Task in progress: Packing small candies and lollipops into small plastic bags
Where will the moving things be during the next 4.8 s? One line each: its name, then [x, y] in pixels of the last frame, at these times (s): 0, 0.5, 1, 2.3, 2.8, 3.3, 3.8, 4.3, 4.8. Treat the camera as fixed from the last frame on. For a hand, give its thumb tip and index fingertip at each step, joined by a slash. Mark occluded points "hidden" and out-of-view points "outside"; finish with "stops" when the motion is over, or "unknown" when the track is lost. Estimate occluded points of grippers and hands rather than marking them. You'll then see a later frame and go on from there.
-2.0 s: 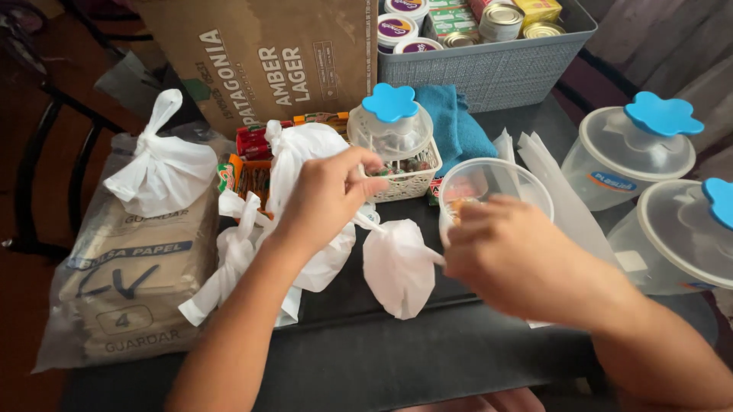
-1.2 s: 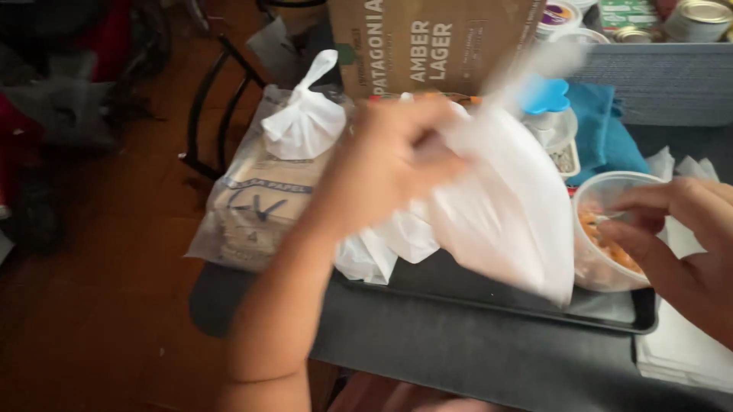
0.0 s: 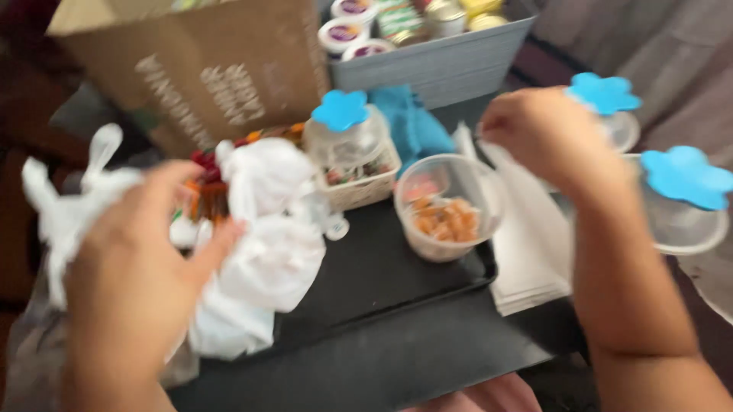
white plastic bag with handles: [529, 240] [516, 258] [523, 240] [386, 238] [408, 248] [404, 257] [413, 246] [425, 248] [429, 235]
left hand: [234, 228]/[188, 178] [331, 247]/[304, 196] [347, 251]/[323, 201] [357, 214]/[350, 218] [371, 210]/[370, 199] [374, 216]/[349, 229] [356, 195]/[345, 217] [355, 203]/[351, 220] [355, 213]/[355, 221]
right hand: [494, 139]/[486, 143] [466, 160]/[475, 156] [477, 130]/[486, 142] [469, 186]/[404, 163] [404, 202]/[409, 189] [403, 234]/[387, 215] [413, 226]/[430, 231] [516, 220]/[407, 239] [415, 205]/[407, 203]

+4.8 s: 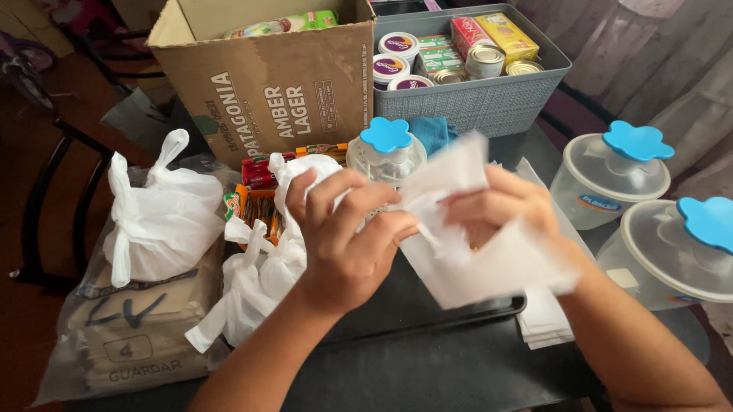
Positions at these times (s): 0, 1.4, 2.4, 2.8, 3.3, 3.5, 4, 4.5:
white plastic bag with handles: [464, 252] [404, 261] [408, 297] [392, 290] [384, 283] [388, 287] [404, 289] [398, 284]
left hand: [412, 217]/[408, 226] [353, 165]/[372, 206] [396, 285]/[381, 287] [370, 310]/[373, 277] [374, 314]/[366, 287] [372, 319]/[363, 289] [386, 313]/[372, 297] [376, 274]/[369, 257]
right hand: [456, 222]/[451, 218] [482, 202]/[474, 200] [431, 329]/[437, 330] [411, 327]/[421, 314] [404, 301]/[405, 299] [412, 298]/[416, 294] [451, 291]/[435, 272] [501, 203]/[493, 198]

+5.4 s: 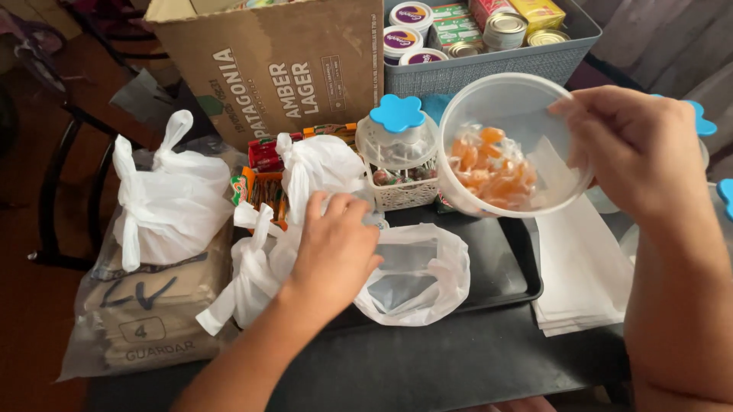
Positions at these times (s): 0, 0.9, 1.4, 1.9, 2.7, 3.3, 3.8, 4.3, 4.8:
white plastic bag with handles: [412, 275] [412, 275] [412, 275] [412, 275] [406, 272] [471, 261] [440, 293] stops
clear plastic candy jar without lid: [513, 147] [466, 203] [486, 193] [464, 196] [357, 155] [378, 205] [370, 241] [366, 239] [350, 221]
pile of wrapped orange candies: [493, 167] [461, 218] [474, 212] [448, 212] [364, 179] [372, 216] [347, 246] [344, 251] [332, 231]
left hand: [382, 258]/[375, 241] [348, 235]/[354, 240] [259, 240]/[256, 239] [184, 347]/[110, 284] [383, 236]/[228, 120] [401, 279]/[277, 173] [401, 287]/[299, 217] [397, 282]/[301, 218] [388, 252]/[282, 209]
right hand: [574, 115]/[554, 115] [511, 158]/[498, 162] [535, 150]/[516, 155] [515, 150]/[493, 149] [433, 234]/[421, 199] [483, 199]/[464, 195] [395, 253]/[386, 261] [379, 243]/[382, 247] [450, 217]/[445, 208]

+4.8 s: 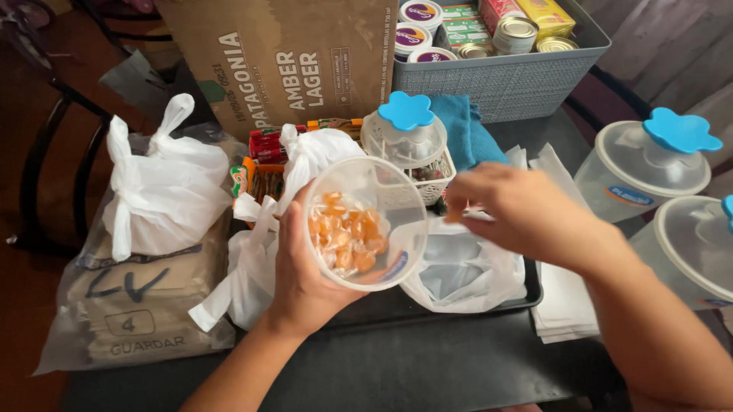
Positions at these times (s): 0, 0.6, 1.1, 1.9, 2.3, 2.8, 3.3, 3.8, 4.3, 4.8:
clear plastic candy jar without lid: [364, 224] [392, 250] [394, 251] [393, 246] [400, 253] [384, 237] [397, 255] [393, 245] [403, 262] [386, 239]
pile of wrapped orange candies: [345, 235] [367, 263] [357, 248] [374, 248] [380, 256] [361, 242] [377, 254] [368, 246] [379, 257] [363, 244]
left hand: [396, 257]/[294, 209] [409, 290]/[335, 225] [408, 288]/[334, 234] [411, 280]/[342, 232] [410, 287]/[356, 237] [403, 272]/[330, 223] [408, 289]/[350, 247] [408, 279]/[340, 235] [418, 297]/[362, 247] [400, 270]/[332, 226]
right hand: [460, 224]/[456, 215] [383, 260]/[373, 255] [372, 273]/[367, 266] [427, 239]/[418, 239] [422, 254]/[417, 259] [467, 219]/[472, 225] [414, 256]/[409, 262] [439, 232]/[445, 235] [390, 262]/[398, 262] [459, 217]/[459, 215]

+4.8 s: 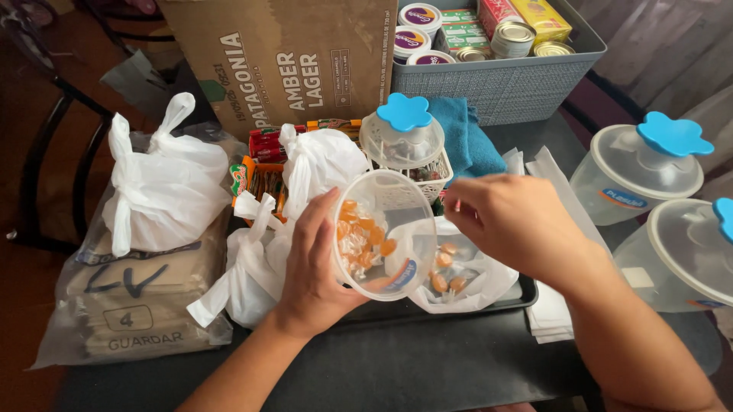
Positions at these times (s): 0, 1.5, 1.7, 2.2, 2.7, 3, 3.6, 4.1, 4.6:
clear plastic candy jar without lid: [384, 236] [393, 241] [395, 242] [424, 280] [383, 230] [401, 246] [395, 241] [371, 223] [372, 224]
pile of wrapped orange candies: [361, 240] [366, 243] [368, 244] [397, 290] [357, 243] [378, 253] [368, 251] [350, 235] [349, 237]
left hand: [397, 267]/[330, 221] [402, 277]/[349, 233] [406, 280]/[348, 232] [434, 316]/[382, 256] [396, 272]/[327, 214] [413, 288]/[356, 230] [405, 280]/[344, 226] [389, 255]/[322, 213] [392, 257]/[321, 216]
right hand: [455, 215]/[456, 213] [458, 226]/[462, 213] [452, 227]/[458, 215] [419, 266]/[401, 263] [457, 214]/[445, 195] [427, 232]/[422, 225] [457, 224]/[436, 211] [468, 229]/[443, 220] [463, 242]/[442, 222]

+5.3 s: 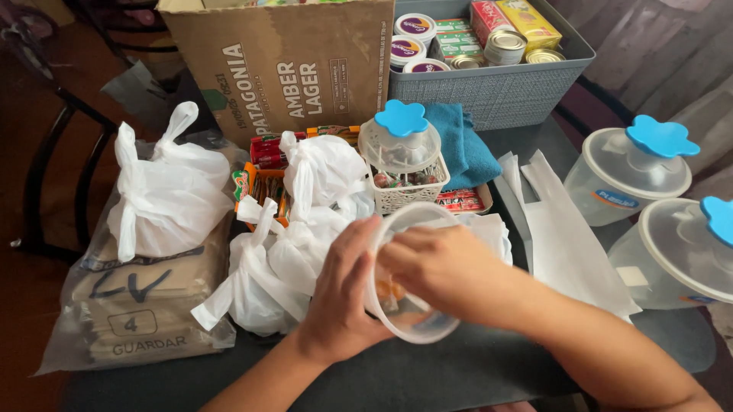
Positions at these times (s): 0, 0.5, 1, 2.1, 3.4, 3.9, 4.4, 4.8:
clear plastic candy jar without lid: [415, 272] [394, 245] [416, 274] [382, 232] [413, 267] [392, 248] [423, 275] [433, 288]
pile of wrapped orange candies: [388, 286] [366, 252] [390, 281] [358, 243] [390, 259] [365, 246] [397, 272] hidden
left hand: [425, 310]/[367, 251] [406, 282]/[341, 230] [423, 312]/[368, 252] [396, 267]/[334, 227] [417, 304]/[369, 255] [402, 281]/[342, 243] [434, 312]/[383, 256] [439, 325]/[392, 272]
right hand: [396, 272]/[401, 269] [458, 234]/[463, 224] [413, 263]/[409, 265] [473, 251]/[470, 237] [403, 294]/[414, 286] [455, 239]/[456, 235] [404, 275]/[410, 271] [404, 287]/[417, 290]

